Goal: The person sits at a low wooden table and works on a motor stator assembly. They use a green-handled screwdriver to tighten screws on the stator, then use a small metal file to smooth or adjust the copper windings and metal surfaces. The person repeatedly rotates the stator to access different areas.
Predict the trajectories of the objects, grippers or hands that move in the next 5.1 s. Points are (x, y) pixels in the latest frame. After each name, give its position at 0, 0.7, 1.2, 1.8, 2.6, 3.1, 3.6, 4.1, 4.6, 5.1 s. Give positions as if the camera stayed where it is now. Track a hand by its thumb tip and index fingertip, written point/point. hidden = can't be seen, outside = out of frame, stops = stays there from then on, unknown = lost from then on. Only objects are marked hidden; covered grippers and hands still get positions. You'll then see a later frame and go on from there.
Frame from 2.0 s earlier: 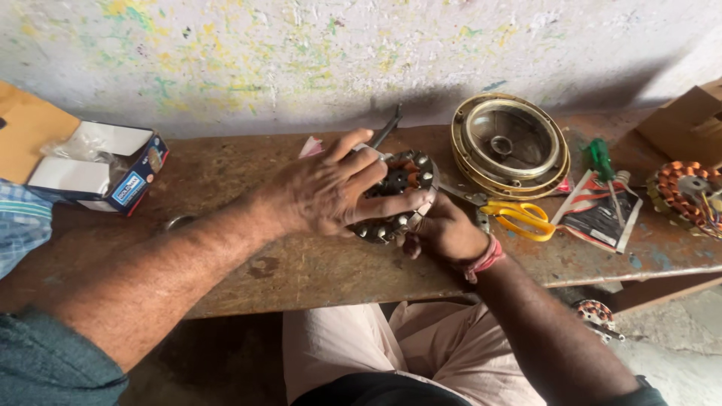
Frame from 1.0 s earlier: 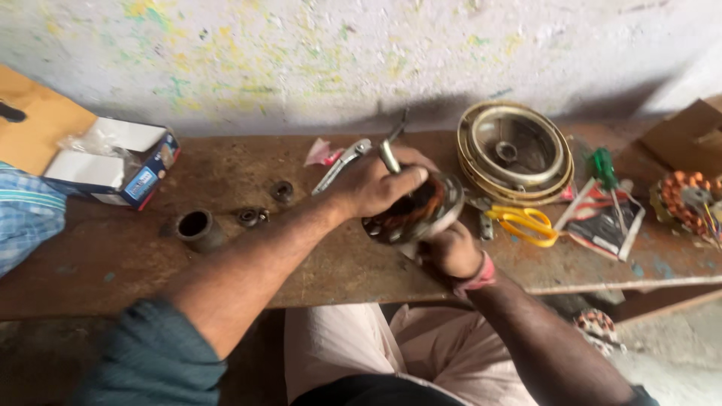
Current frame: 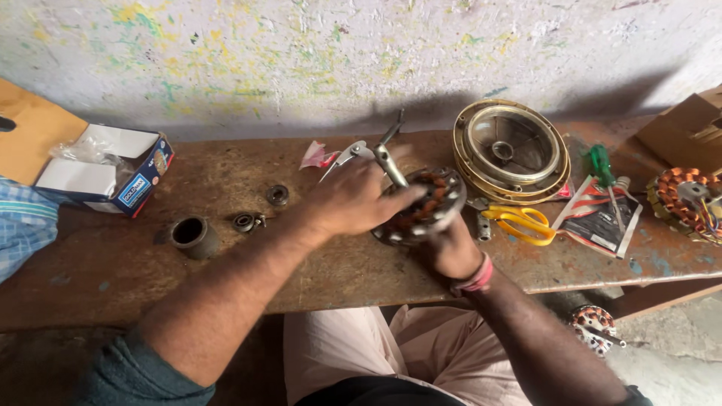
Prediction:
motor stator with copper windings and shaft: (420, 206) (420, 216) (411, 218) (413, 218) (411, 216) (414, 211) (422, 203) (404, 185) (405, 188) (406, 178)
green-handled screwdriver: (606, 180) (606, 180) (606, 180) (606, 180) (606, 180) (606, 180) (606, 180) (606, 180) (606, 180) (613, 114)
green sandpaper strip: hidden (425, 258) (414, 261) (417, 260) (409, 260) (410, 255) (412, 242) (428, 215) (436, 214) (436, 214)
left hand: (423, 194)/(412, 152) (422, 199)/(444, 162) (412, 197)/(423, 155) (415, 200)/(435, 175) (412, 208)/(410, 146) (412, 192)/(404, 146) (408, 183)/(381, 187) (400, 173)/(389, 187) (402, 169)/(390, 175) (405, 202)/(407, 175)
right hand: (430, 228)/(424, 199) (428, 232)/(411, 227) (421, 234)/(408, 226) (423, 242)/(409, 229) (424, 234)/(416, 217) (424, 228)/(415, 207) (427, 216)/(415, 201) (428, 211)/(429, 211) (593, 179)/(609, 177) (655, 157)/(658, 150)

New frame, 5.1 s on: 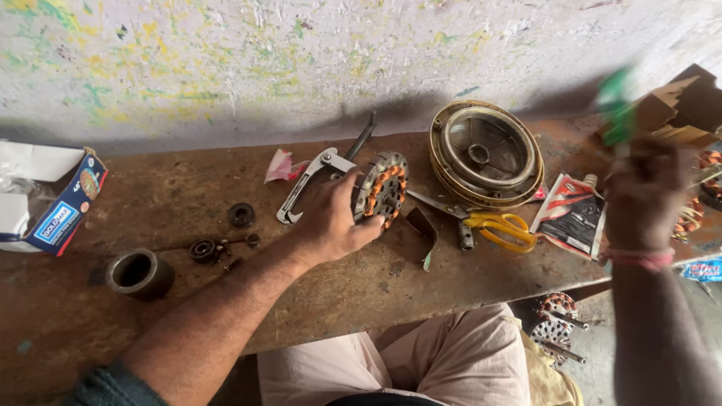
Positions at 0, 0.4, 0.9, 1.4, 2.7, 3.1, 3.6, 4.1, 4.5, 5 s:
motor stator with copper windings and shaft: (380, 193) (381, 189) (378, 190) (378, 189) (371, 178) stops
green-handled screwdriver: (620, 135) (505, 172) (444, 194) (448, 217) (446, 167) (449, 172) (443, 173) (439, 173) (445, 187) (446, 185)
left hand: (381, 220)/(381, 189) (371, 210)/(374, 161) (369, 212)/(375, 165) (368, 214)/(372, 164) (361, 179)/(357, 153) (362, 180)/(355, 151) (365, 180)/(344, 140) (363, 179)/(353, 150) (362, 182)/(353, 148) (361, 181)/(354, 155)
right hand: (624, 159)/(626, 153) (459, 199)/(466, 188) (410, 222)/(416, 209) (408, 220)/(419, 215) (396, 185)/(397, 184) (401, 183)/(400, 180) (396, 182)/(395, 178) (399, 191)/(400, 190) (397, 190)/(400, 189) (395, 192)/(395, 194)

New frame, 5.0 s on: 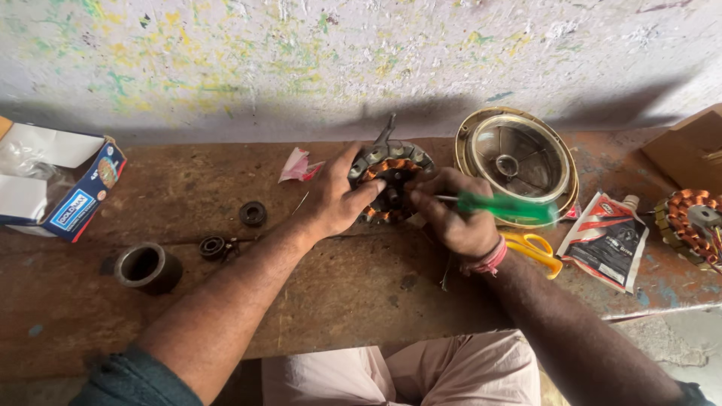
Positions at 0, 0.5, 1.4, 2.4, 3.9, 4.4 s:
motor stator with copper windings and shaft: (390, 183) (388, 184) (400, 185) (403, 183) stops
green-handled screwdriver: (476, 203) (468, 208) (287, 137) (344, 175) (370, 170) (347, 171)
left hand: (380, 186)/(374, 157) (378, 186)/(374, 150) (312, 149)/(324, 138) (382, 173)/(377, 178) (396, 179)/(389, 178) (381, 176)/(374, 179)
right hand: (415, 199)/(415, 201) (414, 202)/(416, 201) (420, 209)/(450, 161) (388, 220)/(429, 136) (391, 213)/(435, 133) (389, 215)/(435, 134)

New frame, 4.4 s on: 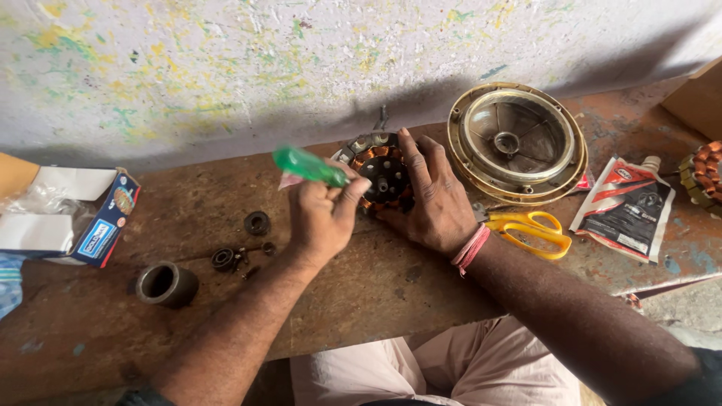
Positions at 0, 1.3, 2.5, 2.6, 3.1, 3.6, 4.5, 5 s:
green-handled screwdriver: (331, 176) (395, 192) (454, 198) (454, 207) (457, 185) (455, 187) (461, 189) (456, 192)
left hand: (364, 177)/(358, 180) (389, 209)/(383, 211) (379, 191)/(359, 135) stops
right hand: (379, 213)/(407, 128) (395, 229)/(400, 182) (414, 190)/(418, 184) (409, 191)/(412, 183) (403, 186)/(408, 178) (408, 194)/(409, 187) stops

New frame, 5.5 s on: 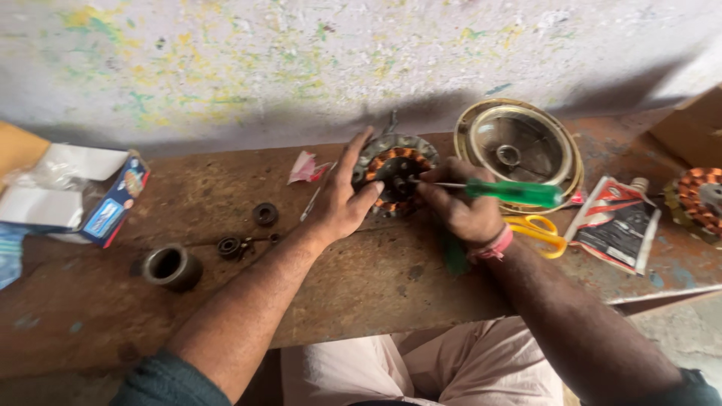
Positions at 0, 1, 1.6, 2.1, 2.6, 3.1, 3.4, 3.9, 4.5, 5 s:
motor stator with copper windings and shaft: (396, 176) (400, 186) (400, 185) (405, 188) (413, 188) (414, 186) (410, 186) (405, 189) stops
green-handled screwdriver: (483, 189) (486, 190) (490, 181) (541, 191) (598, 208) (581, 211) stops
green sandpaper strip: (456, 254) (456, 254) (456, 254) (456, 254) (456, 254) (456, 254) (445, 235) (467, 200) (423, 221) (417, 219)
left hand: (382, 186)/(368, 128) (400, 159)/(410, 142) (404, 170)/(413, 138) (414, 235)/(404, 122) (421, 225)/(414, 136) (421, 226)/(411, 133) (413, 234)/(411, 130) (404, 239)/(416, 136) (397, 243)/(421, 146) (399, 245)/(419, 138)
right hand: (423, 189)/(427, 184) (429, 191)/(427, 188) (433, 191)/(433, 188) (517, 228)/(522, 217) (611, 232)/(611, 209) (563, 228)/(576, 212) (432, 245)/(442, 225) (461, 203)/(460, 193) (430, 213)/(424, 203) (423, 193)/(421, 189)

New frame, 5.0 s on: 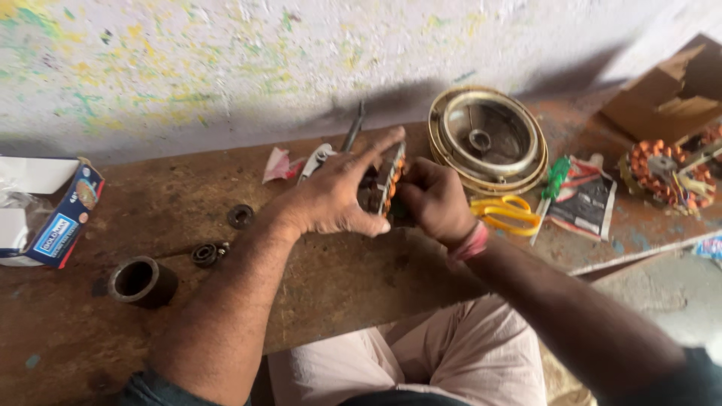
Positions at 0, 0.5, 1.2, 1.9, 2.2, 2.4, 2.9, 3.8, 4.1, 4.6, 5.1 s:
green sandpaper strip: (400, 209) (401, 207) (403, 205) (405, 208) (406, 209) (419, 206) (412, 202) hidden hidden hidden (398, 203)
left hand: (385, 235)/(399, 128) (382, 239)/(407, 136) (375, 238)/(408, 140) (378, 238)/(405, 137) (376, 236)/(405, 139) (379, 238)/(407, 138) (381, 239)/(409, 138) (376, 236)/(407, 138) (376, 240)/(404, 140) stops
right hand: (404, 183)/(402, 179) (410, 187)/(409, 185) (408, 187)/(405, 188) (397, 210)/(399, 200) (406, 184)/(403, 190) (427, 190)/(420, 194) (417, 211)/(418, 197) (403, 191)/(399, 187) (396, 199)/(392, 193) (406, 187)/(399, 185) (404, 202)/(392, 193)

